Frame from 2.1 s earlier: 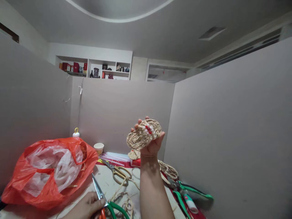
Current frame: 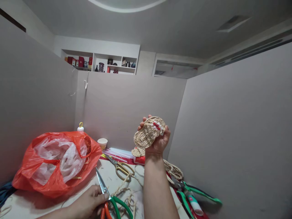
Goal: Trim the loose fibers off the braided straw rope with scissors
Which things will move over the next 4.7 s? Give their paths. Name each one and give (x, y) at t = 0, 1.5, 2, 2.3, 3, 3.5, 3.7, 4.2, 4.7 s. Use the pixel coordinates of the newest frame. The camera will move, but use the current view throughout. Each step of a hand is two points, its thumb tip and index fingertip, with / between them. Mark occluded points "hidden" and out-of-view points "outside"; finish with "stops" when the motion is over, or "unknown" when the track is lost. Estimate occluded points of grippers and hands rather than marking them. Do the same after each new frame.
woven straw sandal with red and white beads: (149, 132) (144, 132) (152, 137) (154, 138) (155, 137) (154, 138) (149, 133) (144, 130) (144, 130)
right hand: (167, 127)/(155, 118) (161, 126)/(147, 119) (168, 128)/(151, 120) (167, 128)/(151, 122) (170, 129)/(153, 119) (170, 129)/(153, 119) (168, 128)/(151, 119) (163, 127)/(150, 118) (161, 128)/(148, 118)

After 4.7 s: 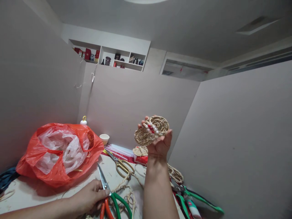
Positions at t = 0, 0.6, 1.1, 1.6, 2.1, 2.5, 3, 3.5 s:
woven straw sandal with red and white beads: (152, 130) (150, 132) (149, 132) (147, 131) (147, 132) (149, 134) (154, 137) (151, 137)
right hand: (172, 130)/(157, 118) (169, 129)/(155, 118) (168, 130)/(154, 119) (164, 127)/(151, 119) (164, 126)/(150, 118) (166, 127)/(152, 118) (171, 128)/(156, 120) (168, 127)/(150, 119)

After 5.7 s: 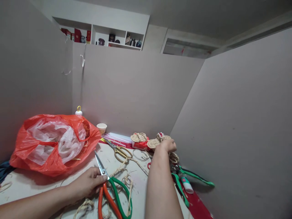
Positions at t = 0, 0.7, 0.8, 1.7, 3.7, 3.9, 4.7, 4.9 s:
scissors with orange and green handles: (106, 176) (105, 177) (104, 176) (106, 177) (132, 159) (129, 160) (122, 161) (122, 161)
braided straw rope: (121, 176) (121, 176) (121, 176) (86, 205) (99, 193) (89, 181) (87, 175) (87, 175)
left hand: (110, 176)/(106, 187) (109, 176)/(106, 189) (109, 175)/(104, 187) (106, 174)/(104, 181) (106, 168)/(109, 172) (102, 156)/(105, 158) (99, 151)/(103, 149) (99, 151)/(103, 149)
right hand: (167, 132)/(169, 132) (102, 103)/(104, 103) (94, 120)/(97, 121) (115, 199)/(113, 190) (119, 164)/(123, 166) unknown

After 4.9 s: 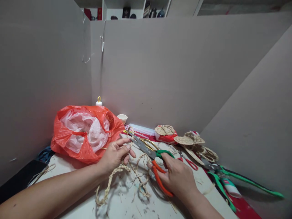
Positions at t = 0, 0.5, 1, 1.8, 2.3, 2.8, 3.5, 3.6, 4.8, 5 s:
scissors with orange and green handles: (152, 155) (153, 155) (155, 155) (152, 155) (171, 152) (185, 150) (160, 154) (156, 156) (149, 156) (149, 157)
braided straw rope: (122, 168) (122, 167) (122, 167) (121, 168) (140, 185) (143, 173) (123, 172) (123, 171) (123, 174) (123, 174)
left hand: (133, 145)/(133, 142) (132, 143)/(132, 140) (132, 144)/(133, 140) (133, 144)/(132, 140) (148, 170)/(146, 174) (143, 171)/(136, 178) (131, 144)/(131, 144) stops
right hand: (154, 164)/(161, 164) (154, 164)/(165, 168) (155, 164)/(160, 160) (152, 164)/(160, 164) (155, 162)/(158, 160) (164, 156)/(169, 155) (151, 161)/(159, 164) (150, 163)/(159, 165) stops

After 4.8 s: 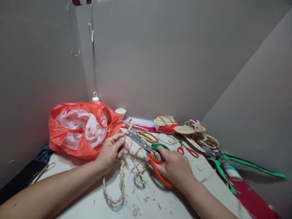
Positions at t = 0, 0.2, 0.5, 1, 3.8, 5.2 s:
small woven straw sandal: (165, 120) (165, 120) (165, 120) (165, 120) (172, 118) (175, 121)
scissors with orange and green handles: (148, 148) (148, 149) (148, 149) (153, 144) (151, 149) (151, 149)
braided straw rope: (122, 167) (122, 167) (122, 167) (122, 167) (147, 172) (147, 172)
left hand: (127, 138)/(128, 136) (126, 137)/(128, 136) (126, 137)/(127, 135) (132, 145)/(132, 147) (170, 117)/(166, 116) (174, 129)/(168, 120)
right hand: (151, 157)/(157, 156) (149, 157)/(157, 156) (148, 158)/(156, 157) (151, 150)/(157, 153) (151, 152)/(155, 152) (153, 154)/(155, 152)

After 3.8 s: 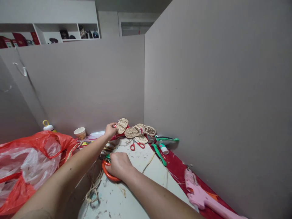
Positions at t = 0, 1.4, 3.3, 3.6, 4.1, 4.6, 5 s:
scissors with orange and green handles: (106, 161) (106, 161) (102, 160) (101, 156) (107, 145) (117, 136) (118, 136)
braided straw rope: (95, 186) (95, 186) hidden (61, 190) (75, 200) (89, 187) (91, 193)
left hand: (119, 125)/(119, 125) (125, 134)/(120, 128) unknown
right hand: (105, 164)/(112, 162) (107, 165)/(111, 162) (104, 165)/(111, 164) (102, 163)/(110, 163) (94, 155)/(98, 155) (104, 147)/(111, 145) (104, 148)/(111, 145)

